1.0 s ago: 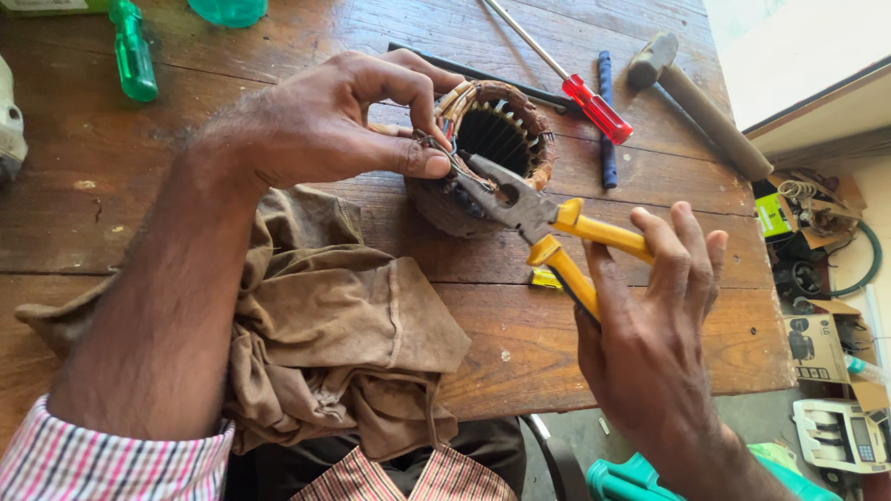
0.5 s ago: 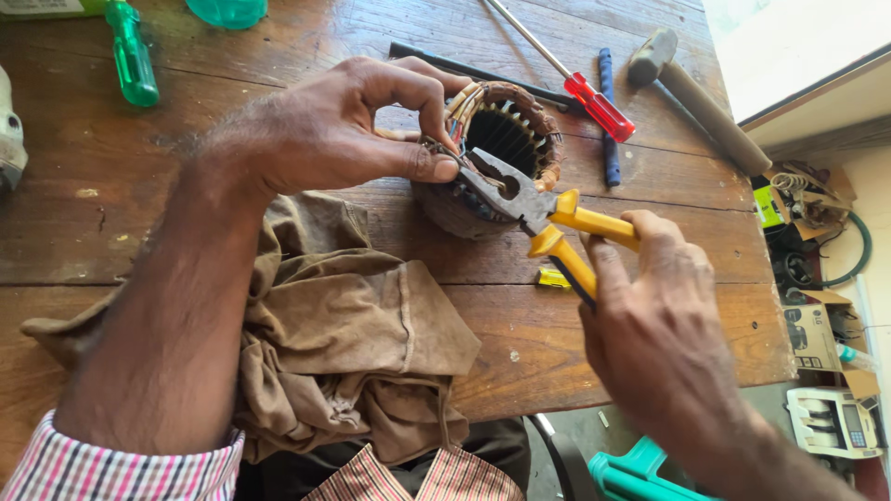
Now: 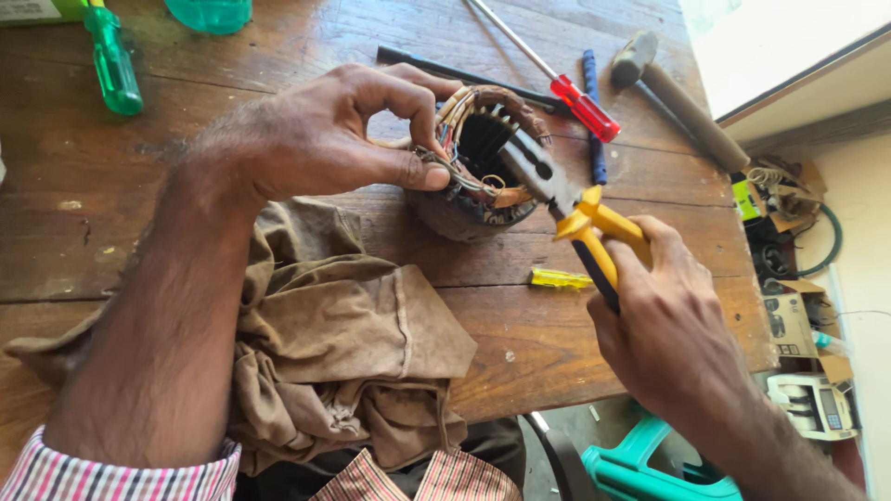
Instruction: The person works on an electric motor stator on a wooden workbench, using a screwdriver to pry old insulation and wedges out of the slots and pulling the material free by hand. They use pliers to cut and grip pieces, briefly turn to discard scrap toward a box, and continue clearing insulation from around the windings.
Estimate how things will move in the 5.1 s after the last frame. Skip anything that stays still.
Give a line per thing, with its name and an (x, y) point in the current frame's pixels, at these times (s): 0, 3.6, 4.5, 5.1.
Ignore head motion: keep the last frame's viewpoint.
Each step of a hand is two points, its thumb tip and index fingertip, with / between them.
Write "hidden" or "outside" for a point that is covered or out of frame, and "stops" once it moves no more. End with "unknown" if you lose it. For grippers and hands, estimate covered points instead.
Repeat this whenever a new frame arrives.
yellow-handled pliers: (578, 216) (683, 300) (565, 246) (575, 244)
right hand: (595, 300)/(611, 241) (589, 340)/(617, 317) (594, 300)/(599, 259) (616, 315)/(617, 307)

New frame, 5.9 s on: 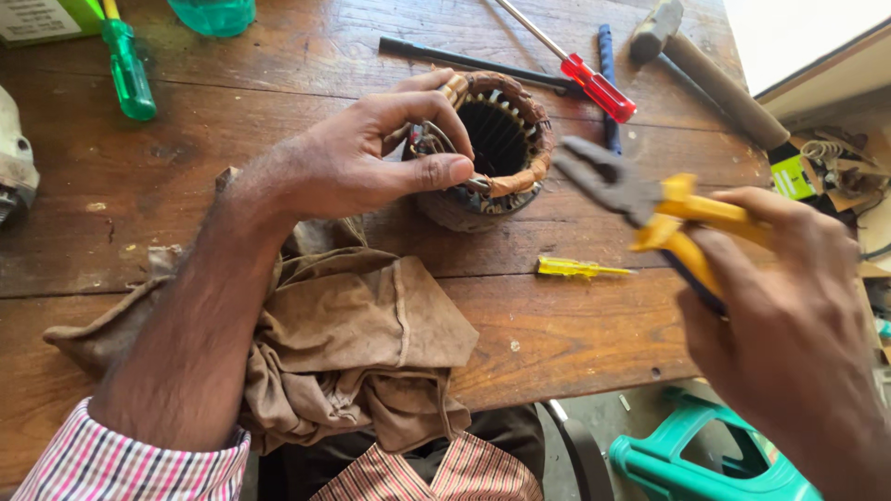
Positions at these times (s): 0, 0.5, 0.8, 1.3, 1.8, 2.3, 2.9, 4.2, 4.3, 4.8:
yellow-handled pliers: (665, 214) (615, 196) (619, 175) (599, 149) (573, 245) (761, 241) (728, 263) stops
left hand: (465, 183)/(467, 163) (467, 183)/(468, 164) (467, 182)/(468, 163) (463, 185)/(463, 167) (462, 179)/(467, 159) (476, 182)/(479, 146) (494, 218)/(496, 213) (468, 199)/(487, 182) (475, 204)/(490, 184) (725, 343)/(735, 316)
right hand: (692, 291)/(693, 228) (671, 257)/(670, 208) (681, 210)/(673, 177) (662, 158)/(649, 86) (569, 308)/(575, 300) (729, 271)/(772, 265) (632, 244)/(649, 219) (522, 189)/(534, 178) (524, 182)/(531, 180) (523, 193)/(542, 171)

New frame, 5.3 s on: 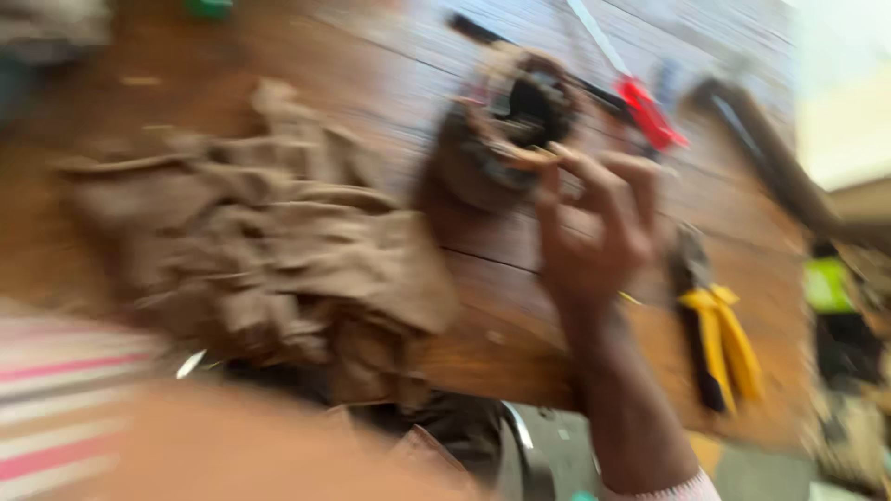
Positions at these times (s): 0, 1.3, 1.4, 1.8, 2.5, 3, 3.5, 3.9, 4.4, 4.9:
small yellow tester screwdriver: (629, 298) (629, 298) (629, 298) (629, 298) (629, 298) (629, 298) (659, 192) (714, 176) (698, 180) (686, 193)
electric motor stator with copper windings: (505, 128) (538, 128) (539, 125) (528, 133) (519, 133) (530, 130) (536, 118) (521, 127) stops
right hand: (556, 170)/(567, 157) (554, 228)/(568, 222) (562, 230)/(573, 226) (632, 172)/(589, 195) (597, 126)/(582, 149) (640, 148)/(652, 153) (603, 242)/(615, 215) (693, 211)/(713, 206) (682, 216)/(713, 207) (670, 234)/(697, 234)

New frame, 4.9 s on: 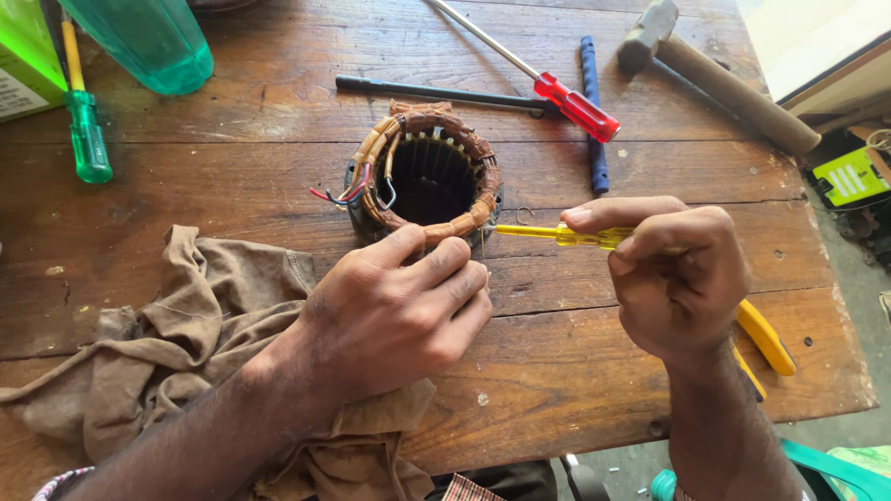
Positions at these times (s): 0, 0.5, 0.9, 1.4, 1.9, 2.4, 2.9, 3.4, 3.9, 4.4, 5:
small yellow tester screwdriver: (588, 235) (587, 235) (589, 245) (535, 153) (552, 161) (588, 166) (585, 168) (612, 162) (633, 187) (628, 188) (630, 180)
thin tan binding cord: (482, 241) (484, 240) (483, 243) (482, 218) (481, 197) (480, 237) hidden hidden hidden hidden hidden
left hand: (458, 309)/(451, 293) (461, 310)/(454, 294) (465, 307)/(465, 286) (467, 254)/(469, 183) (466, 254)/(455, 199) (464, 248)/(484, 200) (447, 242)/(454, 219) (451, 253)/(475, 229) (472, 243)/(458, 224) (481, 257)/(443, 234) (452, 228)/(464, 221)
right hand: (620, 240)/(643, 237) (624, 237)/(653, 235) (595, 245)/(618, 233) (515, 107)/(531, 73) (567, 110)/(576, 111) (591, 96)/(613, 94) (591, 109)/(621, 101) (533, 145)/(564, 126) (538, 145)/(558, 133) (548, 125)/(561, 115) (596, 128)/(622, 115)

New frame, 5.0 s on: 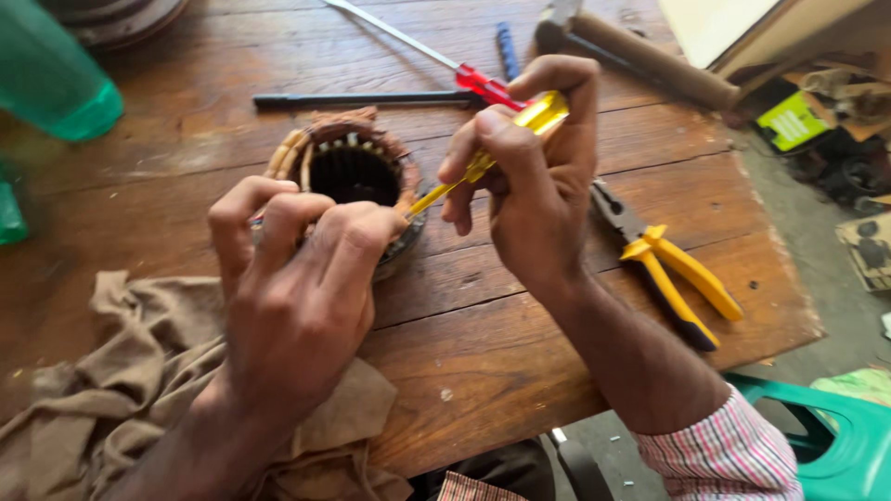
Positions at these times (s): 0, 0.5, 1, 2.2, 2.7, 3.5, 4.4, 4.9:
small yellow tester screwdriver: (487, 156) (527, 169) (490, 157) (473, 179) (482, 199) (484, 207) (562, 161) (473, 234)
thin tan binding cord: hidden (416, 251) hidden hidden (420, 224) (450, 234) (423, 218) (413, 214)
left hand: (377, 230)/(386, 220) (400, 233)/(385, 201) (404, 270)/(415, 247) (413, 258)/(363, 213) (413, 270)/(362, 220) (408, 261)/(361, 231) (404, 254)/(369, 219) (389, 248)/(377, 217)
right hand: (500, 110)/(522, 94) (532, 66)/(543, 80) (498, 115)/(526, 103) (417, 208)/(420, 192) (448, 210)/(420, 175) (466, 203)/(457, 204) (500, 148)/(479, 159) (408, 230)/(415, 208)

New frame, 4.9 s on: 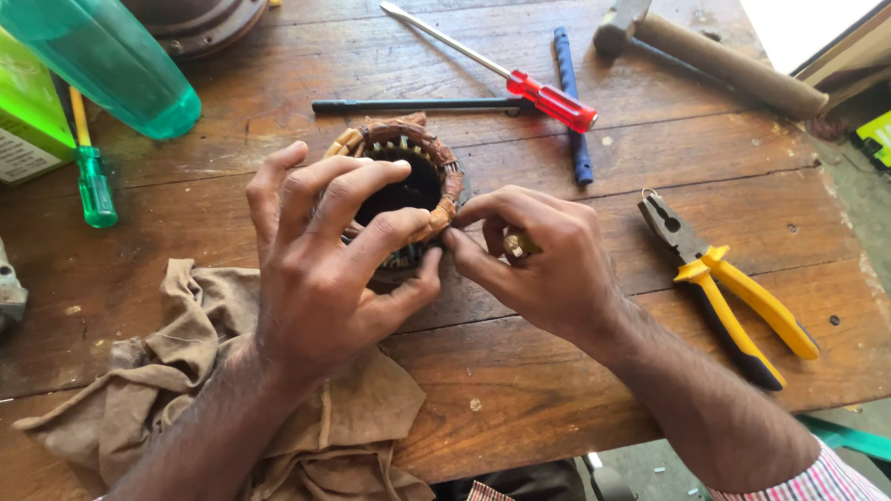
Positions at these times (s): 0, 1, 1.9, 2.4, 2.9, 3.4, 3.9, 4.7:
small yellow tester screwdriver: (517, 246) (534, 210) (542, 200) (506, 241) (523, 215) (499, 249) (513, 231) (472, 223)
thin tan binding cord: (456, 223) (438, 213) (472, 211) (453, 255) (459, 235) hidden hidden (448, 287)
left hand: (430, 256)/(419, 225) (416, 196)/(403, 196) (450, 257)/(435, 218) (439, 252)/(426, 202) (438, 259)/(424, 210) (436, 263)/(427, 214) (437, 243)/(439, 195) (475, 342)/(466, 308)
right hand: (450, 239)/(458, 216) (469, 200)/(478, 193) (488, 197)/(492, 201) (470, 195)/(467, 214) (465, 207)/(469, 201) (452, 236)/(460, 212) (454, 219)/(463, 209) (433, 265)/(418, 230)

